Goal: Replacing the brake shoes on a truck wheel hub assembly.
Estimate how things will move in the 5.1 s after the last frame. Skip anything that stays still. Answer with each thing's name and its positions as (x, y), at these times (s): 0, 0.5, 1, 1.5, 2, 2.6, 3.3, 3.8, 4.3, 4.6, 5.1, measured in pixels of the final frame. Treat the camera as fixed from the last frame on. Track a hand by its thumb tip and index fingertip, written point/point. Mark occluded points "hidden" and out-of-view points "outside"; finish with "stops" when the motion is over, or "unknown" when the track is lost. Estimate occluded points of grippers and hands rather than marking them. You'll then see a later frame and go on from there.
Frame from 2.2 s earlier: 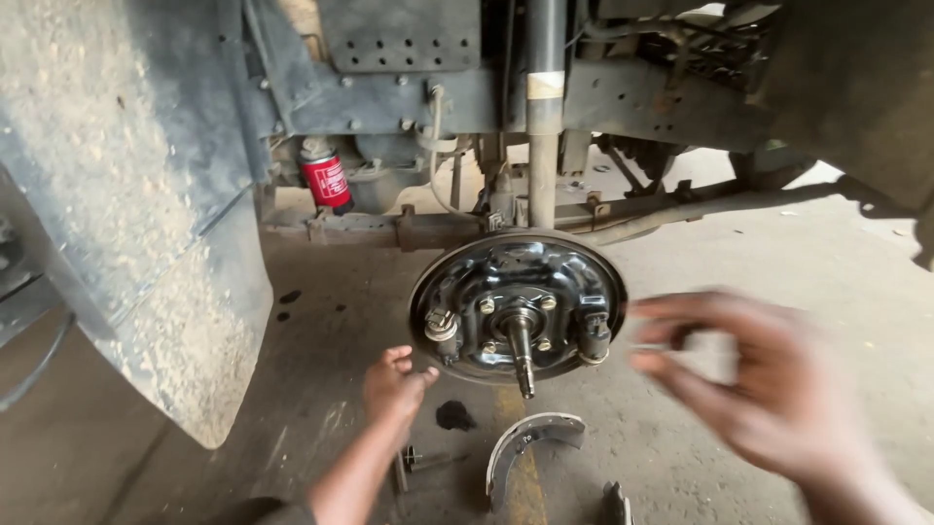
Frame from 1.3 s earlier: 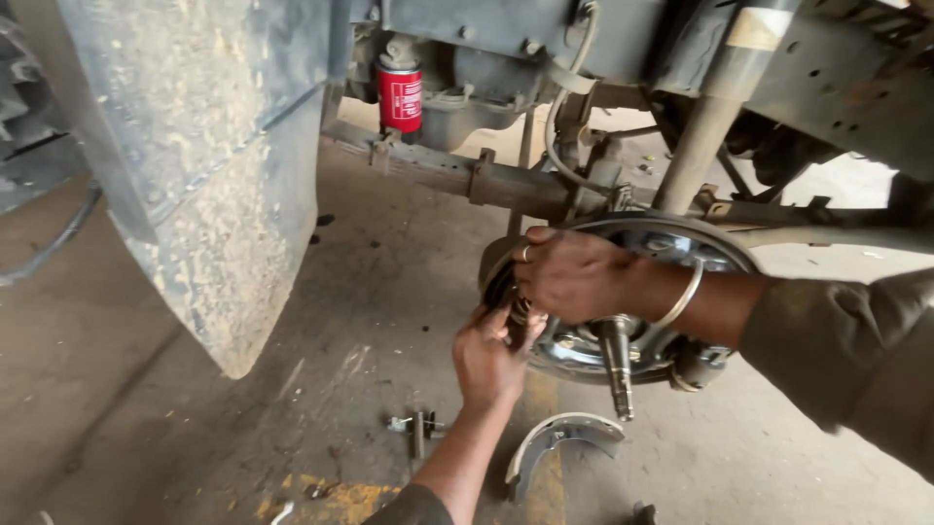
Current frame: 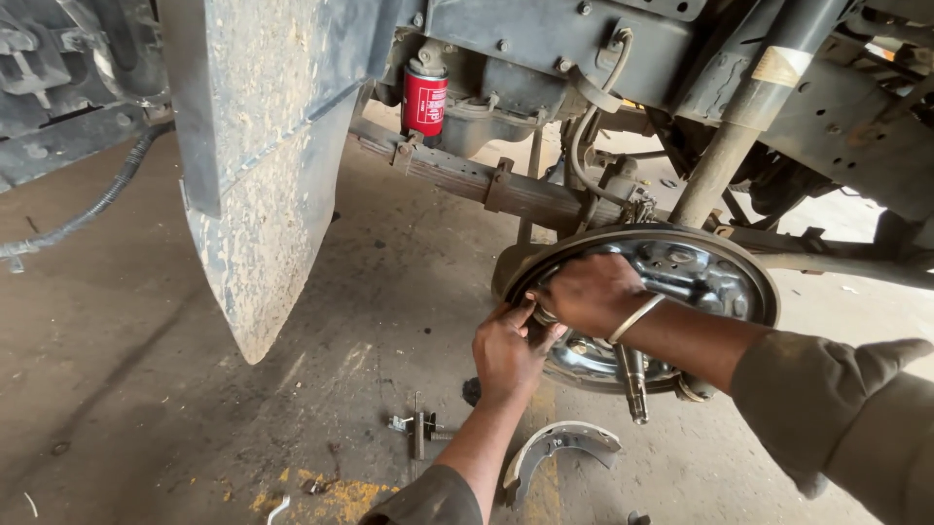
right hand: (552, 312)/(570, 309) (547, 308)/(557, 292) (589, 298)/(540, 291) (575, 318)/(544, 291) (549, 305)/(589, 302) (575, 297)/(538, 287) (550, 305)/(558, 271) (574, 305)/(535, 280) (568, 281)/(537, 286) (540, 303)/(582, 302) (580, 287)/(540, 288)

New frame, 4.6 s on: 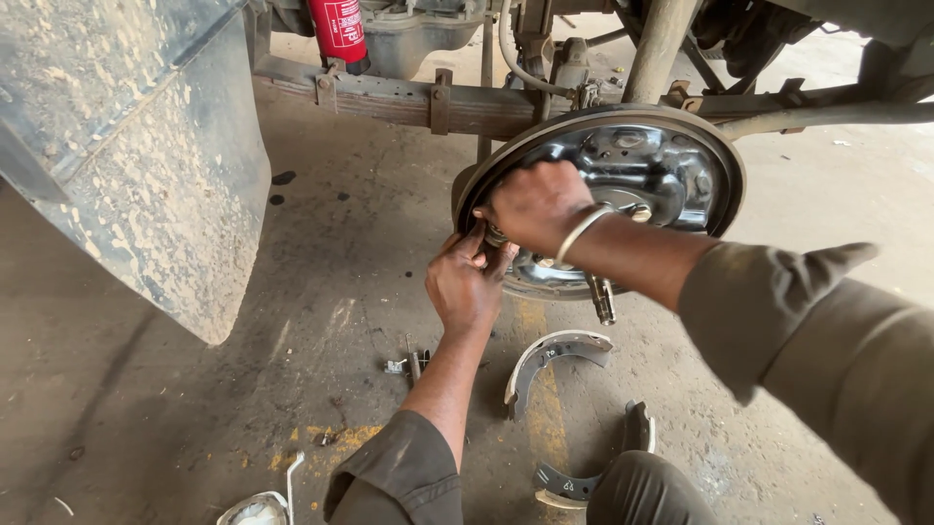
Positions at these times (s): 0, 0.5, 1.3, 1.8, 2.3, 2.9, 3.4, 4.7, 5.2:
left hand: (518, 243)/(490, 223) (520, 244)/(491, 224) (523, 243)/(495, 227) (508, 248)/(490, 240) (531, 245)/(503, 224) (491, 243)/(479, 227) (502, 255)/(491, 243) (502, 255)/(490, 248) (491, 264)/(485, 262)
right hand: (487, 232)/(533, 222) (526, 206)/(486, 217) (535, 207)/(486, 213) (486, 243)/(478, 218) (470, 520)/(419, 391) (501, 259)/(489, 229) (511, 236)/(509, 220) (499, 236)/(512, 231) (498, 226)/(513, 230)

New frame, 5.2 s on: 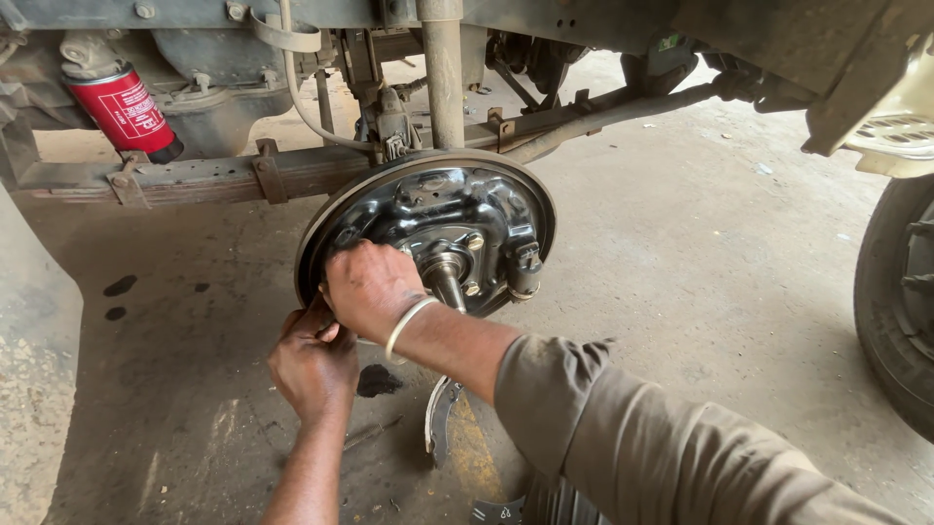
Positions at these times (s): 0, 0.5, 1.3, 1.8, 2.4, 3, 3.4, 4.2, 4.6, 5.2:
left hand: (347, 324)/(338, 325) (352, 314)/(336, 321) (358, 314)/(338, 309) (358, 311)/(333, 299) (361, 302)/(329, 294) (364, 308)/(332, 294) (365, 309)/(334, 297) (369, 311)/(344, 298) (369, 310)/(342, 302) (371, 310)/(334, 299)
right hand: (333, 290)/(354, 287) (326, 299)/(355, 282) (323, 325)/(333, 279) (342, 290)/(347, 278) (316, 269)/(341, 242) (363, 271)/(342, 281) (358, 286)/(338, 283) (345, 296)/(362, 257) (355, 291)/(360, 259) (365, 282)/(336, 282)

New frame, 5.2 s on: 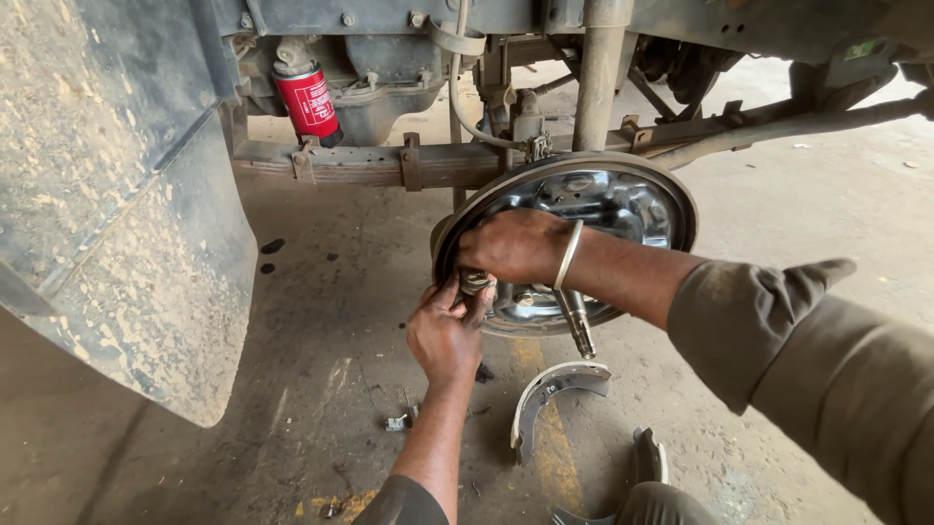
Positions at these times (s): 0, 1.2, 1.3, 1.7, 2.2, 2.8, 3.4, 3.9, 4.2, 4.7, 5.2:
left hand: (492, 292)/(460, 276) (495, 288)/(464, 274) (495, 288)/(467, 274) (500, 284)/(462, 256) (495, 279)/(460, 258) (490, 289)/(459, 269) (489, 289)/(467, 276) stops
right hand: (490, 265)/(464, 261) (492, 270)/(479, 265) (502, 271)/(481, 263) (588, 474)/(578, 449) (573, 487)/(569, 459) (615, 388)/(595, 384) (636, 293)/(621, 303) (643, 316)/(628, 300) (635, 316)/(630, 300) (634, 320)/(631, 299) (622, 320)/(631, 295)

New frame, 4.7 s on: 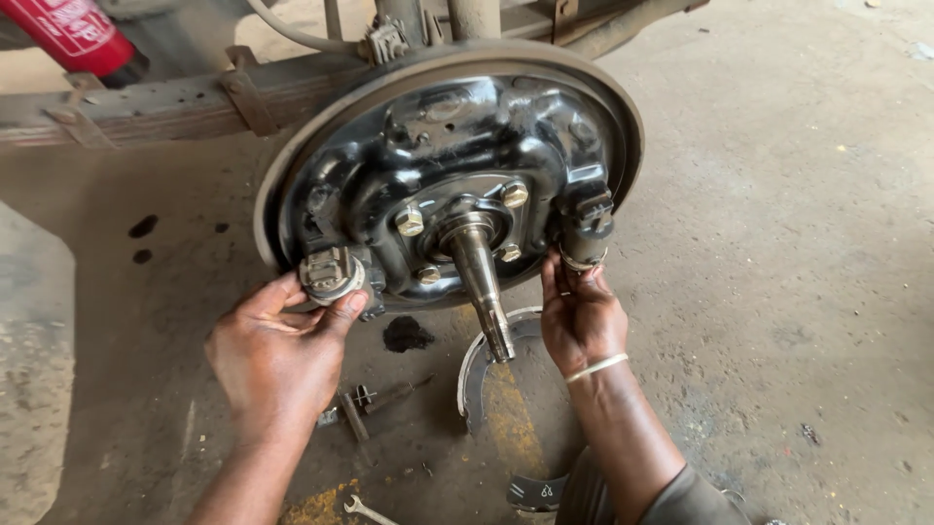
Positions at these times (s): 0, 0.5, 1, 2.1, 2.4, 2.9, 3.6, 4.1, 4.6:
round metal brake adjuster: (331, 274) (331, 271) (335, 269) (345, 259) stops
round metal brake adjuster: (584, 260) (586, 265) (591, 265) (604, 256) (605, 258) (607, 250) (606, 252) (599, 254) (607, 253)
left hand: (359, 295)/(335, 271) (361, 291)/(331, 275) (363, 294)/(333, 269) (372, 281)/(347, 255) (372, 284)/(350, 255) (378, 279)/(356, 251) stops
right hand: (587, 275)/(582, 246) (571, 281)/(581, 244) (589, 251)/(567, 261) (595, 259)/(566, 257) (584, 257)/(593, 236) (606, 250)/(572, 244) (603, 255)/(579, 239) (606, 244)/(574, 248) (584, 256)/(601, 233)

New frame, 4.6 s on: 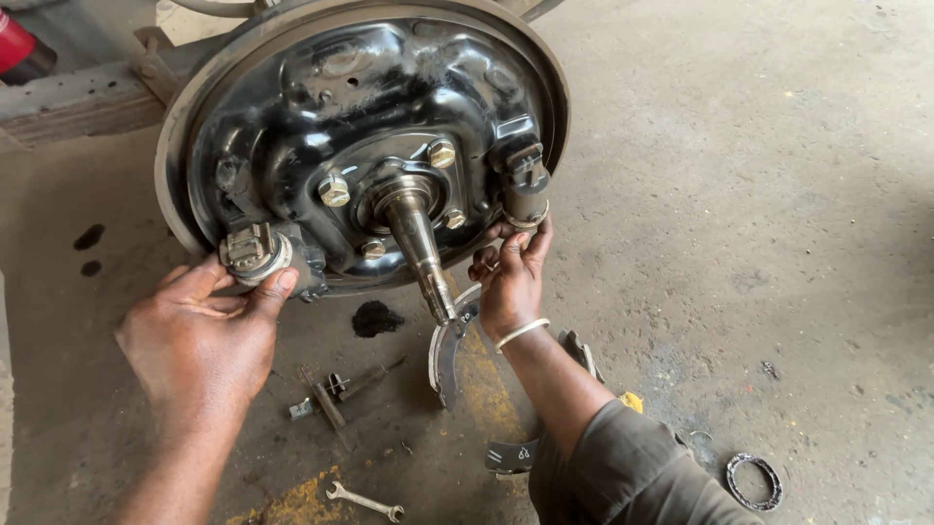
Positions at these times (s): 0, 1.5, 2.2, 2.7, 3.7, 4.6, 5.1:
left hand: (289, 278)/(263, 247) (513, 169)/(509, 173) (543, 215)/(516, 212) (549, 213)/(521, 213) (543, 213)/(516, 215) (544, 214)/(519, 216) (545, 210)/(524, 211)
right hand: (524, 227)/(542, 202) (523, 240)/(528, 219) (537, 222)/(525, 248) (512, 246)/(536, 223) (539, 233)/(526, 244) (532, 239)/(537, 214) (535, 217)/(523, 244)

